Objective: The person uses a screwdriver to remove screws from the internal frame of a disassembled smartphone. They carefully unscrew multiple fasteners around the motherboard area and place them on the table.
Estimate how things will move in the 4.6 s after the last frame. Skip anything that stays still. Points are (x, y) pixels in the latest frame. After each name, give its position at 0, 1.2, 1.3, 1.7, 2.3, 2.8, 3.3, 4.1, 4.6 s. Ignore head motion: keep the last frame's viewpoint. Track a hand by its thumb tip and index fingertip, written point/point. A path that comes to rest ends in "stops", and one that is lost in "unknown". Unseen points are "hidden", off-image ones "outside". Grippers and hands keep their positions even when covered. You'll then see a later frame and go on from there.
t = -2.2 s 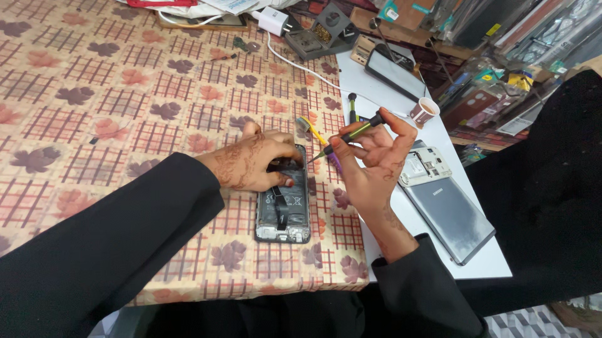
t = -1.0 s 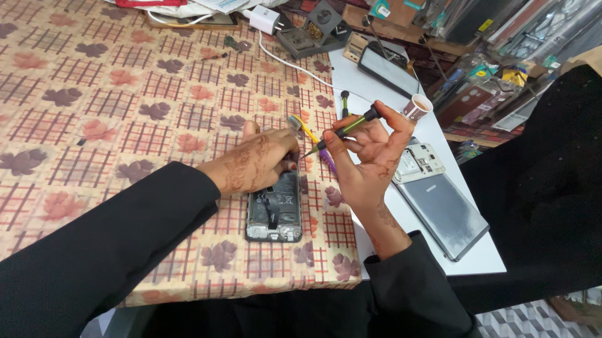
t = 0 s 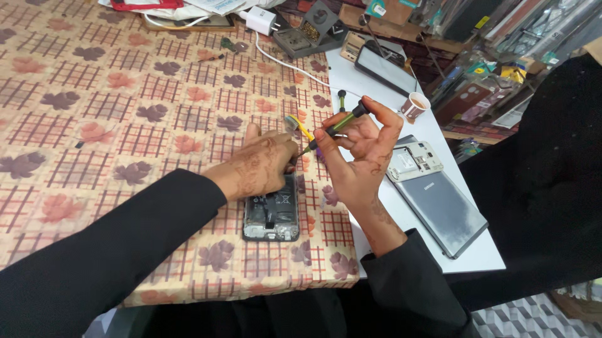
green and black precision screwdriver: (335, 129) (324, 130) (327, 130) (325, 138) (328, 135) (325, 140) (327, 138) (326, 138) (331, 133)
right hand: (321, 135)/(366, 100) (312, 136)/(346, 102) (317, 134)/(352, 103) (320, 137)/(347, 117) (325, 134)/(357, 108) (322, 137)/(351, 115) (322, 136)/(350, 115) (321, 136)/(348, 115) (326, 132)/(360, 106)

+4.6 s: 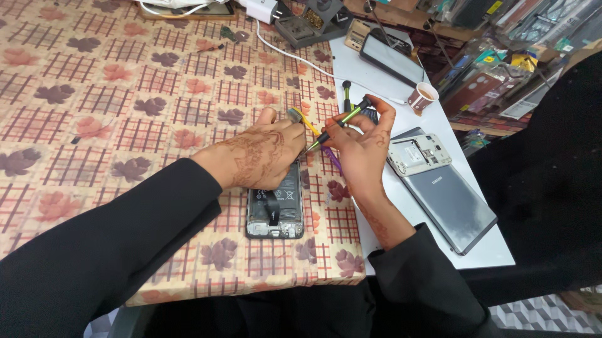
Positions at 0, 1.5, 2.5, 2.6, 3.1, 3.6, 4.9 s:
green and black precision screwdriver: (337, 126) (333, 121) (325, 121) (323, 119) (311, 126) (314, 123) (306, 128)
left hand: (281, 164)/(293, 151) (280, 171)/(285, 151) (282, 163)/(292, 158) (283, 164)/(291, 159) (288, 167)/(292, 157) (289, 167)/(290, 155) (291, 183)/(286, 154)
right hand: (331, 124)/(368, 97) (321, 127)/(357, 90) (314, 131)/(348, 85) (313, 132)/(345, 86) (300, 141)/(328, 90) (311, 136)/(338, 89) (308, 142)/(325, 104)

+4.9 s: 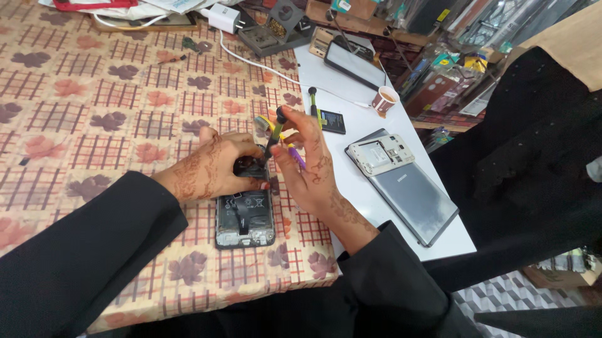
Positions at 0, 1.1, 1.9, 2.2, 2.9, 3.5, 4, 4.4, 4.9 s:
green and black precision screwdriver: (275, 137) (290, 137) (282, 137) (278, 141) (285, 136) (282, 138) (281, 137) (283, 134) (286, 133)
small phone motherboard: hidden (250, 160) (250, 160) (250, 160) (252, 159) (252, 157) (251, 153) (243, 127) (218, 133)
left hand: (265, 191)/(259, 163) (240, 203)/(239, 124) (240, 209)/(239, 133) (243, 212)/(231, 148) (244, 210)/(245, 148) (246, 210)/(253, 146) (254, 167)/(252, 142) (235, 122)/(243, 117) (246, 145)/(236, 125)
right hand: (278, 150)/(290, 113) (286, 152)/(312, 110) (279, 153)/(300, 108) (276, 150)/(292, 109) (279, 148)/(308, 106) (278, 152)/(301, 111) (276, 152)/(302, 107) stops

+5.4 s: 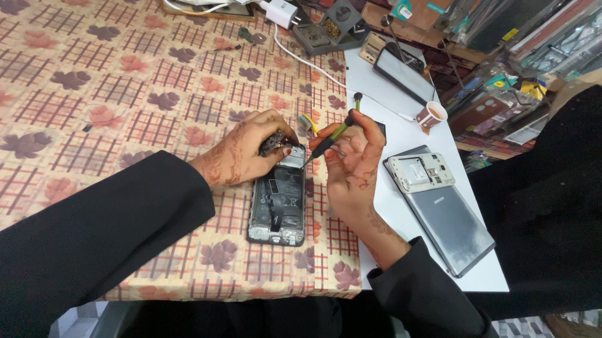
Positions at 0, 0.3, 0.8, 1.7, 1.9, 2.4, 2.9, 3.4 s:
small phone motherboard: (273, 144) (280, 163) (282, 162) (294, 159) (294, 157) stops
left hand: (285, 155)/(292, 140) (290, 180)/(296, 157) (292, 185)/(298, 163) (288, 180)/(293, 160) (293, 182)/(298, 155) (293, 182)/(293, 156) (292, 183)/(290, 159) (293, 180)/(296, 154)
right hand: (325, 149)/(355, 113) (326, 150)/(354, 112) (316, 154)/(352, 116) (313, 152)/(347, 113) (321, 152)/(345, 112) (322, 153)/(348, 114) (320, 155)/(346, 119) (320, 157)/(344, 121)

